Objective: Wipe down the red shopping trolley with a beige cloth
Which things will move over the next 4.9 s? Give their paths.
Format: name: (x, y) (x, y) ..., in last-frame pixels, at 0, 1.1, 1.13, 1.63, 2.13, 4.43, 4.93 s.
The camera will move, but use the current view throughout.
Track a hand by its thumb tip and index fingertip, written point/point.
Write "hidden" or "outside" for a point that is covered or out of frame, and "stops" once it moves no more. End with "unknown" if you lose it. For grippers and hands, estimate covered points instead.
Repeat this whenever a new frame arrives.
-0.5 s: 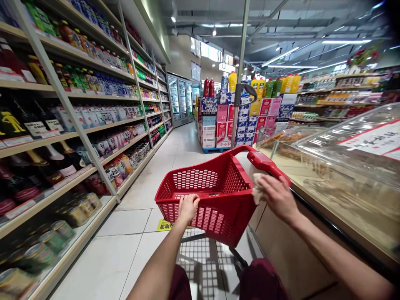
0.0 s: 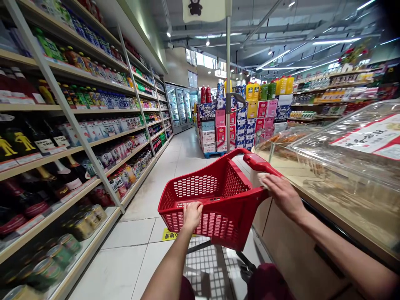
red shopping trolley: (212, 207) (215, 202) (216, 202) (213, 200) (211, 201) (222, 191) (217, 189)
beige cloth: (263, 179) (258, 176) (269, 174) (262, 183) (243, 217) hidden hidden
left hand: (201, 204)/(203, 207) (196, 217)/(197, 201) (196, 217)/(197, 201) (199, 214)/(197, 199) (195, 216)/(195, 199) (174, 224)/(179, 207) (194, 206)/(194, 197)
right hand: (264, 188)/(255, 180) (261, 190)/(250, 180) (264, 191)/(254, 181) (266, 207)/(260, 196) (255, 218)/(244, 209) unknown

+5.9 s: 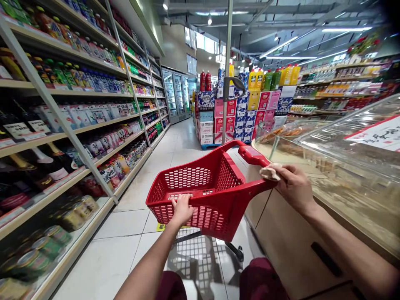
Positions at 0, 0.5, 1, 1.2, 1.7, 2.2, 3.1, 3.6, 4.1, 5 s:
red shopping trolley: (201, 198) (202, 205) (205, 212) (206, 215) (206, 218) (210, 216) (212, 217) (219, 216) (229, 200) (219, 220)
beige cloth: (269, 173) (250, 225) (275, 199) (252, 233) (241, 201) (293, 187) (232, 211) (224, 204) (238, 208) (225, 227)
left hand: (189, 208)/(193, 199) (188, 216)/(193, 206) (192, 224)/(197, 210) (193, 226)/(198, 213) (193, 226)/(198, 213) (195, 228)/(200, 212) (207, 225)/(207, 206) (219, 207)/(222, 204) (236, 209)/(243, 200) (213, 224)/(217, 214)
right hand: (271, 175)/(265, 167) (260, 226)/(255, 221) (263, 225)/(257, 213) (265, 231)/(252, 221) (256, 214)/(242, 202) (281, 209)/(269, 193) (249, 216)/(235, 198) (248, 210)/(237, 196) (247, 198)/(244, 182) (239, 216)/(230, 204)

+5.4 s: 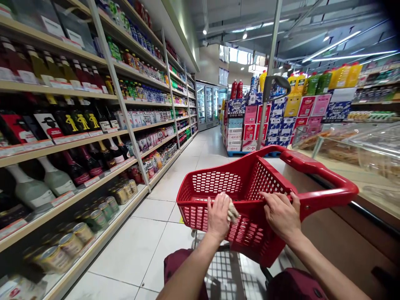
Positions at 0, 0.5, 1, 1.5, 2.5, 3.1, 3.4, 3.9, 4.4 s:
red shopping trolley: (244, 204) (243, 208) (241, 207) (240, 208) (244, 207) (239, 201) (238, 202) (236, 201) (239, 202)
beige cloth: (232, 212) (201, 207) (196, 205) (217, 201) (194, 200) (259, 191) (305, 184) (325, 185) (272, 192)
left hand: (225, 215)/(224, 199) (202, 203)/(207, 198) (195, 204)/(199, 198) (208, 209)/(213, 201) (192, 208)/(196, 198) (214, 202)/(215, 197) (215, 200)/(218, 201) (216, 199)/(218, 200) (219, 199)/(221, 201)
right hand: (268, 202)/(260, 192) (266, 205)/(260, 197) (266, 203)/(262, 197) (267, 204)/(264, 198) (272, 202)/(269, 197) (232, 204)/(224, 198) (302, 195)/(293, 182) (329, 193)/(321, 179) (292, 201)/(277, 191)

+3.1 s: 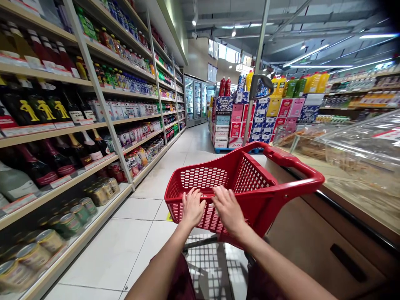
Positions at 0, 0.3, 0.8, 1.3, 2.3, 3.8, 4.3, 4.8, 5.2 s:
beige cloth: (245, 187) (286, 179) (302, 179) (257, 187) (263, 186) (194, 222) (214, 196) (231, 206) (241, 215)
left hand: (203, 200)/(204, 194) (204, 197)/(206, 198) (204, 196)/(206, 197) (207, 196)/(209, 198) (208, 196)/(210, 196) (171, 210)/(181, 194) (191, 207)/(197, 194) (205, 212)/(210, 192) (213, 211)/(217, 192)
right hand: (220, 201)/(212, 195) (283, 189)/(275, 178) (305, 187)/(299, 174) (274, 195)/(261, 186) (271, 201)/(261, 189) (192, 227)/(186, 221) (217, 216)/(211, 206) (233, 217)/(225, 209) (245, 218)/(235, 208)

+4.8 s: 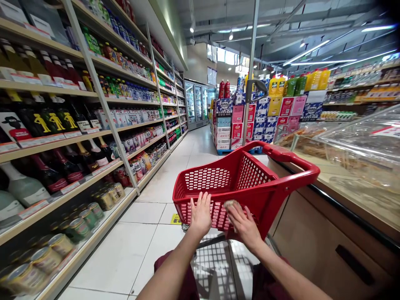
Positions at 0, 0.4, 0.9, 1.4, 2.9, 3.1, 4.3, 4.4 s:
beige cloth: (231, 207) (241, 215) (259, 185) (272, 208) (276, 170) (263, 176) (279, 169) (271, 177)
left hand: (205, 213)/(210, 193) (213, 211)/(217, 193) (221, 208)/(222, 189) (219, 210)/(224, 189) (222, 208)/(225, 189) (220, 209)/(224, 189) (217, 210)/(221, 190) (217, 210)/(221, 190)
right hand: (233, 217)/(225, 209) (244, 218)/(234, 208) (264, 209)/(256, 197) (283, 214)/(269, 204) (285, 181)/(273, 171) (284, 183)/(271, 173) (277, 186)/(267, 173) (275, 188)/(265, 176)

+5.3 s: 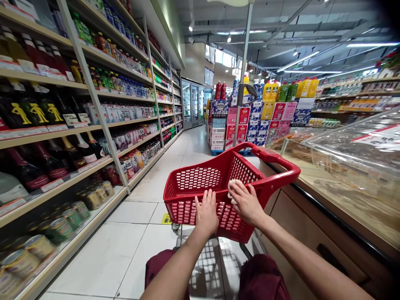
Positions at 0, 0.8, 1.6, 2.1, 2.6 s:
red shopping trolley: (217, 196) (218, 195) (216, 191) (212, 188) (213, 185)
beige cloth: (233, 187) (241, 183) (268, 172) (239, 177) (261, 165)
left hand: (214, 213)/(215, 193) (213, 214)/(216, 193) (213, 207)/(214, 189) (204, 206)/(208, 187) (205, 205)/(205, 186)
right hand: (233, 201)/(226, 191) (236, 190)/(233, 185) (272, 178)/(264, 172) (251, 181)/(241, 177) (256, 176)/(249, 168)

